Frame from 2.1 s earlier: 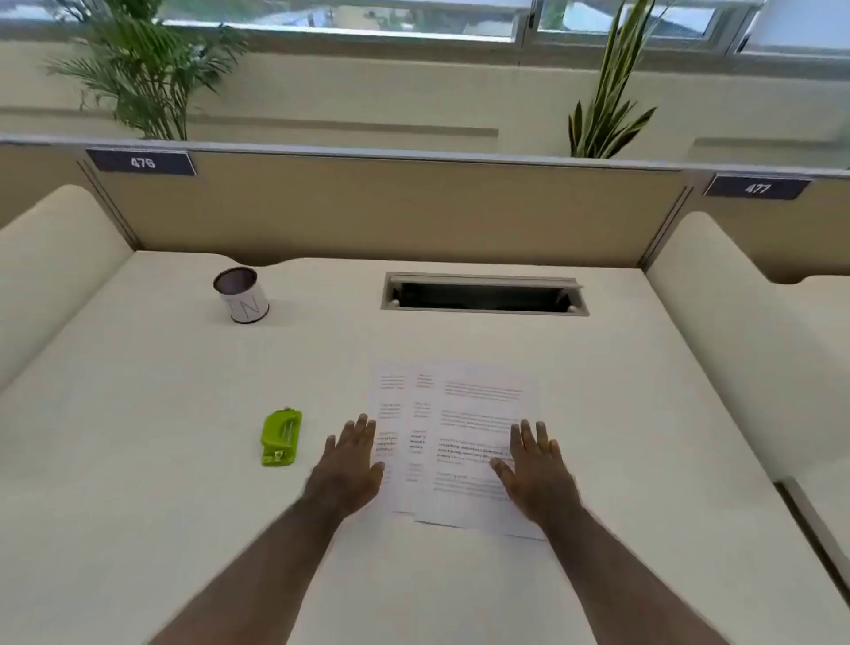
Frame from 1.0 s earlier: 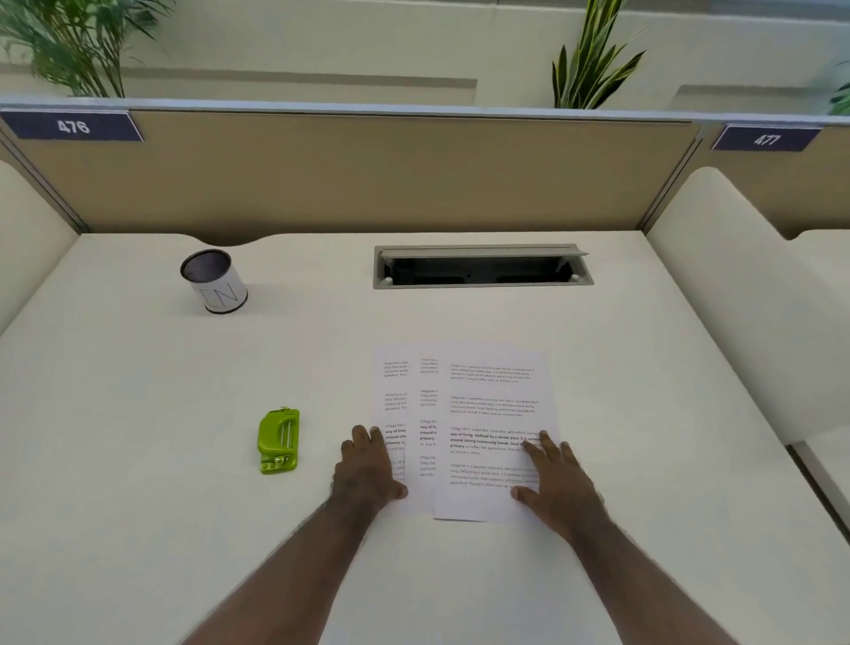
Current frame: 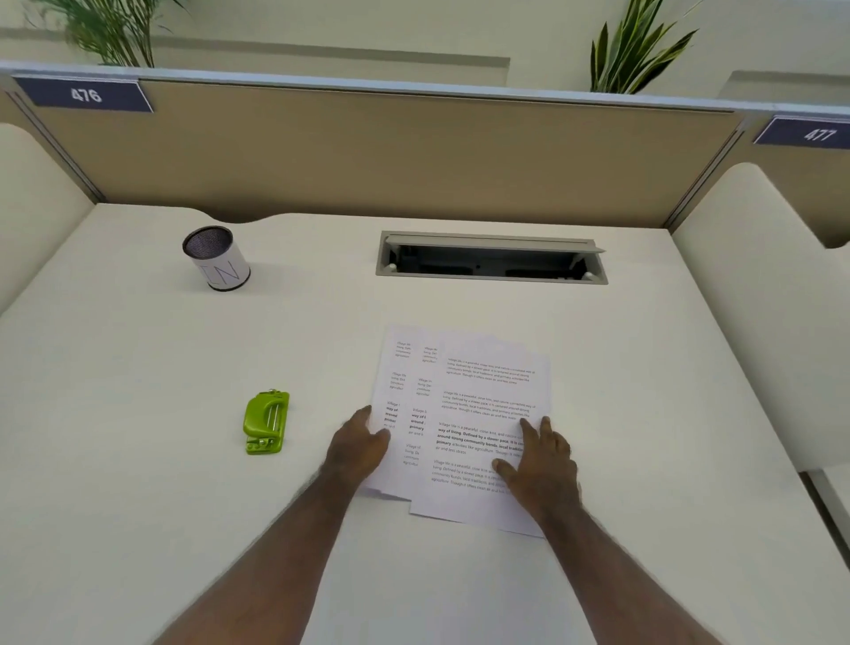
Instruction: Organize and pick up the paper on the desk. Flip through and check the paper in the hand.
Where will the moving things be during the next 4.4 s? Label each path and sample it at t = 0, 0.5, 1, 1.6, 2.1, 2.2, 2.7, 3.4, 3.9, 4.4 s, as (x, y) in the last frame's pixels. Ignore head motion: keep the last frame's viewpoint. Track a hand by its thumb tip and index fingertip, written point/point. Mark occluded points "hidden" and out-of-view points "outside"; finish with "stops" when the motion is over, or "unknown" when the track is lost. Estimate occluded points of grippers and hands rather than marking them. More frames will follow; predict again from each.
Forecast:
stack of printed white paper: (460, 428) (462, 429) (464, 420) (474, 354) (477, 377) (479, 377) (475, 371) (471, 366) (466, 388) (453, 359)
left hand: (383, 432)/(372, 411) (407, 431)/(402, 418) (408, 424)/(413, 408) (413, 357)/(418, 337) (427, 364)/(433, 344) (430, 363)/(437, 344) (430, 358)/(435, 350) (362, 347)/(378, 331) (381, 380)/(385, 366) (378, 377)/(380, 363)
right hand: (497, 458)/(528, 418) (482, 459)/(506, 416) (501, 426)/(527, 391) (519, 381)/(517, 370) (514, 389)/(514, 364) (515, 388)/(513, 362) (508, 382)/(510, 364) (547, 400)/(545, 380) (540, 408)/(540, 390) (533, 392)/(576, 371)

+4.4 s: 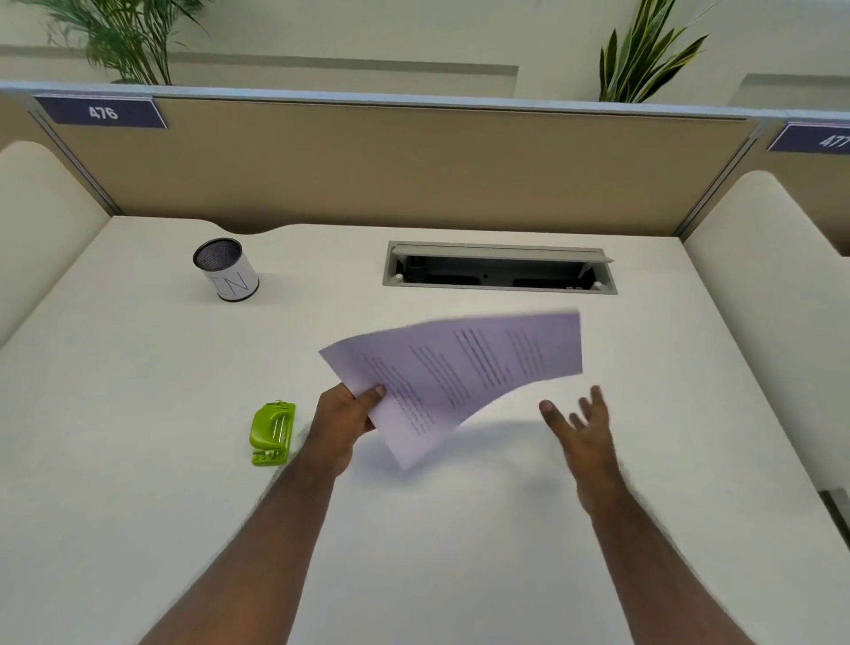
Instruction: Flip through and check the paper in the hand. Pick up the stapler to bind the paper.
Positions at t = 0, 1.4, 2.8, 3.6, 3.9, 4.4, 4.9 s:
stack of printed white paper: (458, 371) (466, 377) (468, 413) (475, 427) (472, 438) (466, 440) (463, 439)
green hole punch (stapler): (272, 434) (272, 434) (272, 434) (272, 434) (274, 434) (300, 429) (371, 432)
left hand: (382, 390)/(384, 376) (407, 387)/(412, 377) (380, 405)/(384, 396) (364, 443)/(367, 437) (267, 422)/(245, 419) (288, 420)/(290, 433) (361, 422)/(365, 431)
right hand: (539, 407)/(584, 385) (513, 405)/(521, 378) (542, 419)/(543, 407) (506, 450)/(504, 434) (504, 459)/(502, 446) (498, 460)/(494, 447) (495, 461)/(491, 448)

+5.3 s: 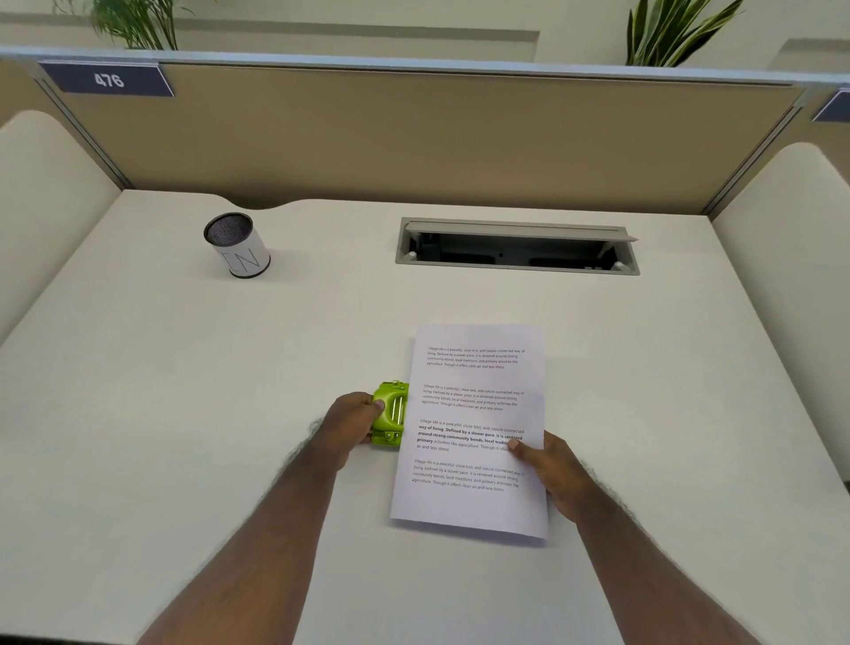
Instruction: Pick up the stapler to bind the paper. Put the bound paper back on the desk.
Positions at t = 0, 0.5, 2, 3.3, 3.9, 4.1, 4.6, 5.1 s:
stack of printed white paper: (474, 424) (467, 423) (469, 427) (492, 430) (566, 412) (579, 414) (606, 397) (620, 370)
green hole punch (stapler): (390, 414) (397, 418) (402, 417) (376, 408) (354, 411) stops
left hand: (379, 404)/(382, 413) (392, 409)/(393, 418) (397, 417)/(393, 412) (370, 400)/(376, 399) (344, 403)/(344, 407) (341, 402)/(342, 412) (509, 395)/(496, 371) (557, 374)/(552, 359)
right hand: (507, 443)/(503, 431) (502, 442)/(497, 428) (502, 444)/(499, 433) (527, 450)/(523, 437) (599, 438)/(595, 420) (610, 440)/(607, 422) (641, 420)/(636, 403) (669, 383)/(666, 377)

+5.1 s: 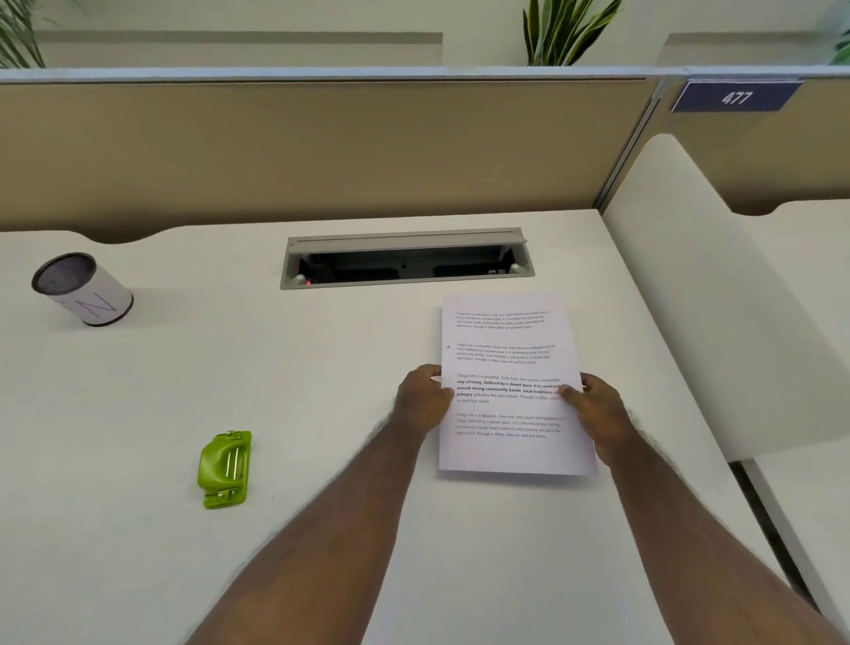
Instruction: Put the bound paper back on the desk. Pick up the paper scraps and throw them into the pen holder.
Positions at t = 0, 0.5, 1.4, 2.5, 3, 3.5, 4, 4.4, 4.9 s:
stack of printed white paper: (513, 380) (513, 376) (539, 352) stops
tiny white paper scraps: (279, 495) (279, 495) (279, 495) (279, 495) (279, 495) (275, 495) (304, 467) (298, 488) (286, 496)
left hand: (448, 393)/(446, 377) (452, 384)/(450, 368) (203, 484)/(185, 441) (157, 531)/(147, 490) stops
right hand: (560, 388)/(560, 380) (566, 382)/(574, 368) (367, 465)/(361, 437) (293, 518)/(296, 522) (289, 479)/(286, 496) (272, 485)/(283, 487) (288, 464)/(291, 477) (302, 493)/(297, 492) (289, 490)/(297, 496)

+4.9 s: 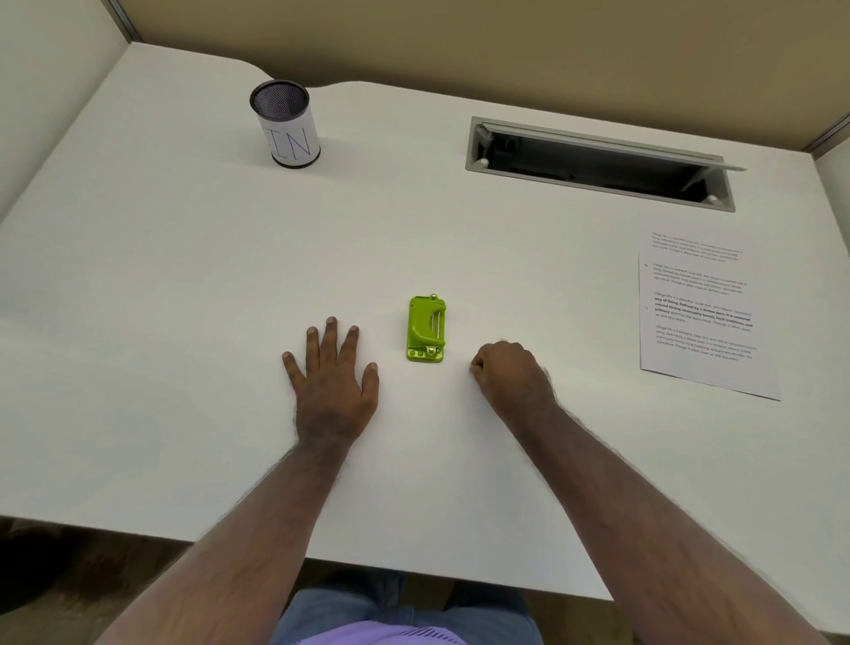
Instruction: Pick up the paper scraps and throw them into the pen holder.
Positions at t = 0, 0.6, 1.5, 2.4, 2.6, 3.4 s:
left hand: (366, 366)/(349, 330) (366, 366)/(348, 330) (342, 340)/(329, 303) (344, 334)/(329, 299) (344, 336)/(330, 299) (337, 328)/(325, 292)
right hand: (483, 362)/(483, 370) (493, 355)/(489, 363) (333, 114)/(329, 129) (286, 96)/(278, 96) (301, 95)/(284, 100) (408, 206)/(401, 192)

